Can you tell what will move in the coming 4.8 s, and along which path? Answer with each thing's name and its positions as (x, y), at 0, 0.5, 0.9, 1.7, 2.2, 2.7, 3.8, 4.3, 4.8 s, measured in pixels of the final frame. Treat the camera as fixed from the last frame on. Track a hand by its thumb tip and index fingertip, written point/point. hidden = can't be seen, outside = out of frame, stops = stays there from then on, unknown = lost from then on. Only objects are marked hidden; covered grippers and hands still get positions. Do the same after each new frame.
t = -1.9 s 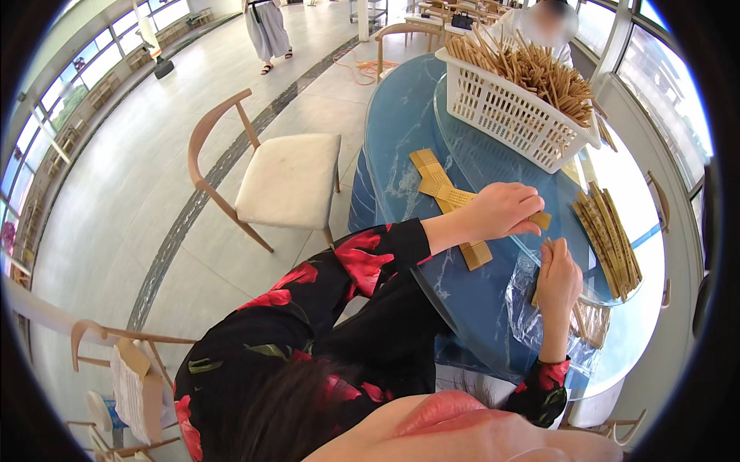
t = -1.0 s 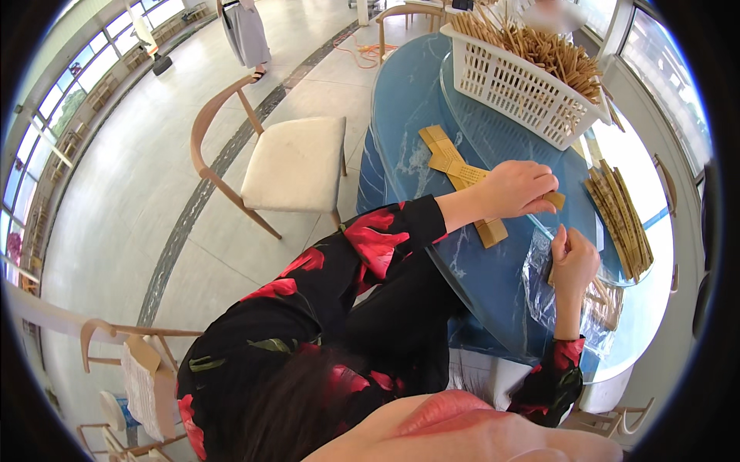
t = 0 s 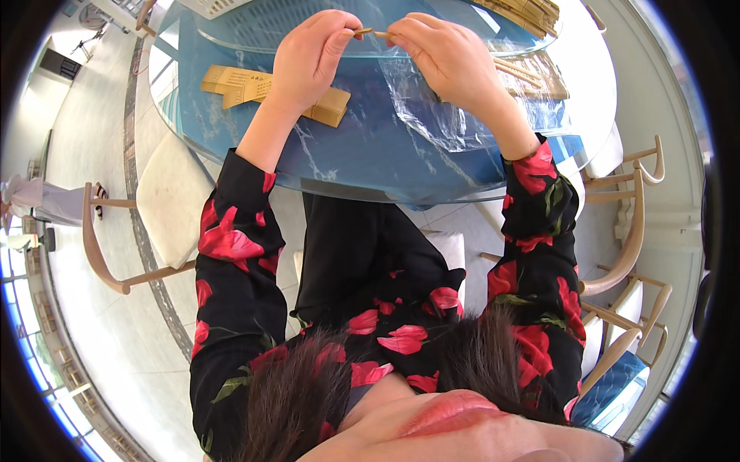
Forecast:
printed brown paper chopstick sleeve: (266, 87) (268, 88) (256, 80) (260, 92) (255, 97) (340, 44) (249, 63) (266, 46) (242, 12)
pair of wooden chopsticks: (498, 64) (497, 66) (501, 66) (498, 65) (484, 72) (400, 48) (399, 49) (435, 63) (411, 7)
left hand: (352, 28)/(356, 30) (365, 39)/(365, 33) (353, 35)/(359, 25) (359, 47)/(373, 37) (364, 58)/(369, 49) (352, 43)/(353, 42) (349, 53)/(359, 26) (352, 35)/(364, 24) outside
right hand: (400, 40)/(393, 34) (398, 40)/(392, 36) (403, 40)/(395, 28) (399, 50)/(390, 28) (380, 65)/(379, 43) (405, 55)/(390, 43) (401, 55)/(382, 27) (403, 56)/(377, 10) (417, 17)/outside

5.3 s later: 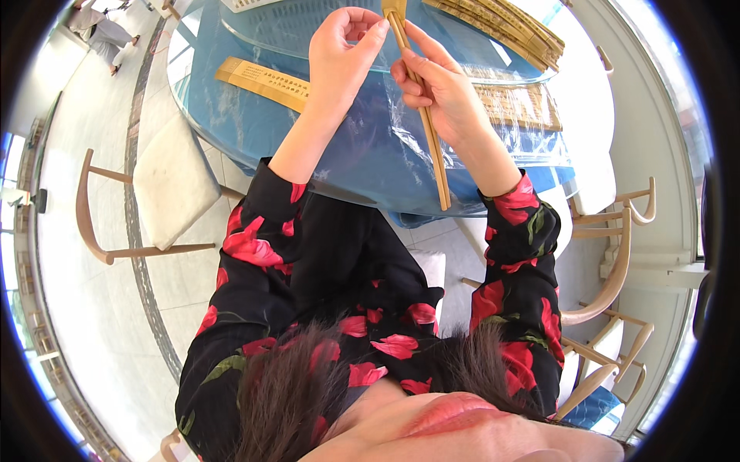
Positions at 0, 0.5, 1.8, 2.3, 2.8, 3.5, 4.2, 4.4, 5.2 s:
printed brown paper chopstick sleeve: (393, 6) (383, 7) (200, 26) (324, 27) (279, 26) (308, 37) (470, 8) (491, 20) (491, 20)
pair of wooden chopsticks: (423, 106) (415, 114) (324, 66) (365, 86) (356, 101) hidden hidden hidden hidden
left hand: (384, 26)/(379, 21) (377, 29)/(376, 32) (222, 15)/(239, 23) (321, 24)/(357, 25) (283, 20)/(308, 7) (358, 78)/(371, 60) (378, 117)/(379, 111) (325, 103)/(324, 92) (315, 106)/(322, 90)
right hand: (406, 52)/(398, 25) (397, 59)/(391, 26) (365, 84)/(366, 108) (363, 88)/(364, 112) (361, 119)/(346, 124) (370, 88)/(358, 87) (480, 14)/outside (412, 37)/(401, 18) (353, 110)/(346, 96)

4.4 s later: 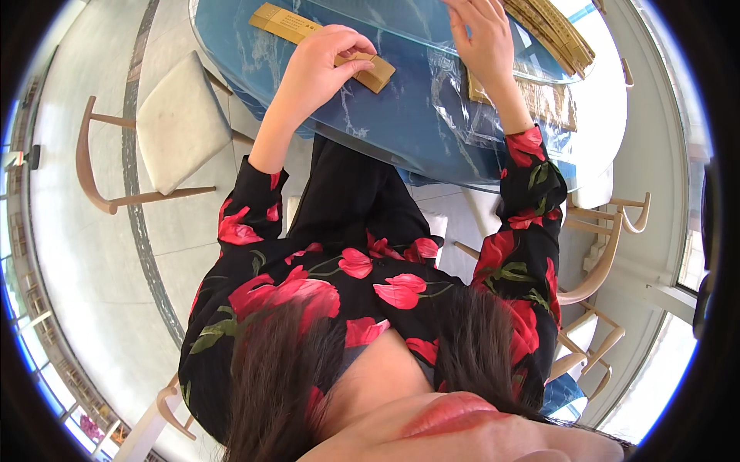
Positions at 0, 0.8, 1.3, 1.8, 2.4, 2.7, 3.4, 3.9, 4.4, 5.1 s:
printed brown paper chopstick sleeve: (308, 35) (308, 35) (309, 35) (326, 32) (353, 39) (355, 27) (327, 21) (317, 46) (324, 53) (326, 55)
left hand: (368, 63)/(370, 52) (356, 63)/(365, 50) (365, 78)/(360, 49) (360, 68)/(372, 50) (375, 44)/(374, 33) (383, 39)/(380, 35) (390, 56)/(415, 30) (398, 69)/(409, 46) stops
right hand: (462, 18)/outside (396, 74)/(390, 60) (394, 78)/(378, 68) (393, 72)/(380, 57) (409, 52)/(404, 48) (408, 53)/(397, 48) (416, 53)/(412, 59) (413, 59)/(410, 64) (411, 63)/(409, 68) (411, 55)/(412, 62)

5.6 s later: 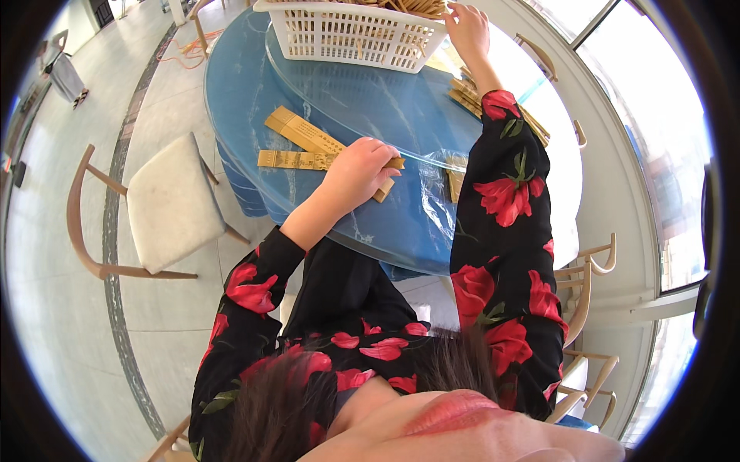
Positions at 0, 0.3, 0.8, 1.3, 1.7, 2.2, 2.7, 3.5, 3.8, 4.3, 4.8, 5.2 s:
printed brown paper chopstick sleeve: (327, 162) (330, 162) (331, 162) (330, 162) (329, 162) (330, 161) (320, 160) (314, 161) (319, 160) (332, 151) (321, 145) (337, 145)
pair of wooden chopsticks: hidden hidden hidden hidden hidden (466, 34) (499, 124) (470, 158) (464, 169) (455, 182) (455, 180) (471, 195)
left hand: (396, 172)/(394, 158) (398, 175)/(397, 159) (401, 178)/(399, 162) (402, 179)/(401, 165) (401, 177)/(399, 163) (402, 174)/(401, 158) (396, 160)/(391, 142) (390, 157)/(383, 137) (389, 165)/(390, 146) (392, 176)/(399, 150) (382, 149)/(385, 145) (391, 164)/(401, 155)
right hand: (444, 17)/(447, 7) (431, 8)/(433, 1) outside (405, 1)/outside (384, 3)/(385, 2) outside (551, 64)/(531, 91) (437, 148)/(430, 148) (430, 159)/(422, 160) (412, 169)/(399, 159) (410, 159)/(400, 152) (398, 166)/(400, 140)

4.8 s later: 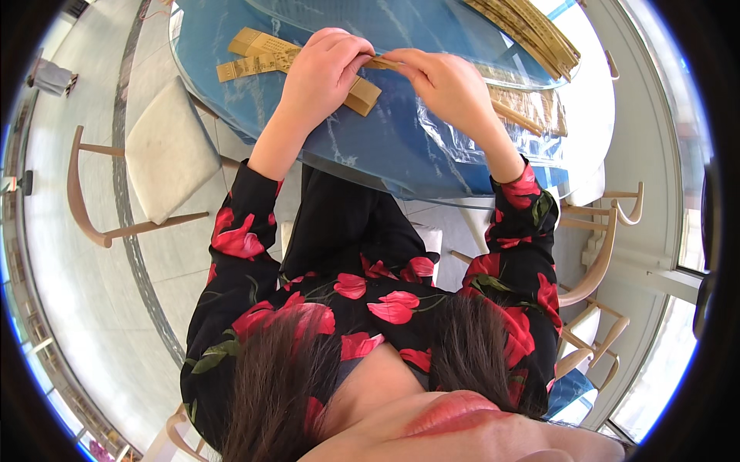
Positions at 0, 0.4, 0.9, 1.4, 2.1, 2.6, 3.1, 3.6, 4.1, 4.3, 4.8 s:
printed brown paper chopstick sleeve: (289, 60) (308, 58) (272, 48) (232, 78) (302, 12) (275, 26) (283, 14) (325, 27) (305, 27) (328, 28) (323, 12)
pair of wooden chopsticks: (460, 90) (481, 110) (439, 45) (401, 90) (372, 37) (329, 57) (338, 64) (368, 87) (355, 80) (375, 92) hidden
left hand: (365, 56)/(368, 51) (378, 72)/(388, 60) (328, 42)/(340, 31) (380, 43)/(385, 45) (283, 67)/(301, 72) outside outside (289, 0)/outside (266, 6)/outside (299, 13)/(336, 1) (311, 23)/(343, 26)
right hand: (402, 66)/(390, 58) (387, 75)/(387, 44) (512, 16)/(482, 8) (420, 44)/(412, 34) (402, 71)/(414, 72) (376, 102)/(378, 128) (376, 100)/(368, 132) (381, 90)/(357, 107) (374, 105)/(366, 110) (372, 100)/(369, 102) (366, 106)/(370, 114)

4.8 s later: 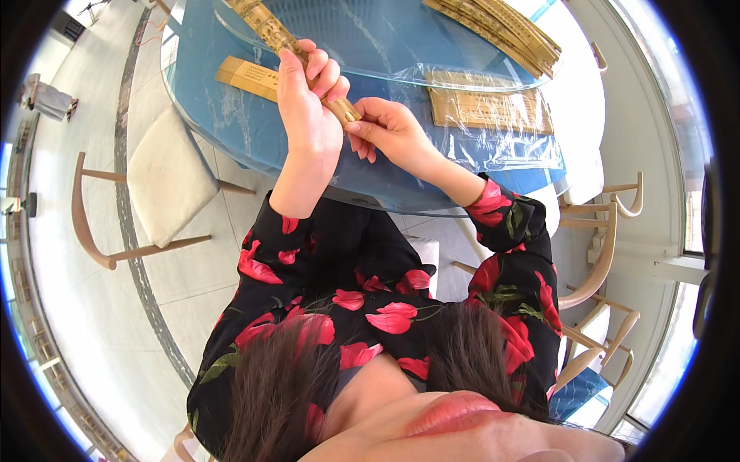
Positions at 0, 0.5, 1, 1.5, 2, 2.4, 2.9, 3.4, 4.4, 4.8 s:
printed brown paper chopstick sleeve: (284, 42) (346, 55) (437, 2) (472, 32) (465, 25) (492, 45) stops
left hand: (286, 49)/(317, 49) (373, 100)/(392, 105) (419, 148)/(425, 150) (426, 150)/(431, 155) (363, 80)/(369, 78) outside outside unknown
right hand: (347, 125)/(351, 131) (367, 86)/(373, 80) (439, 36)/(428, 30) (499, 57)/(497, 37) (466, 42)/(463, 23) (452, 45)/(448, 28) (446, 50)/(441, 36) (444, 43)/(440, 28) (394, 70)/(405, 67) (391, 74)/(401, 68)

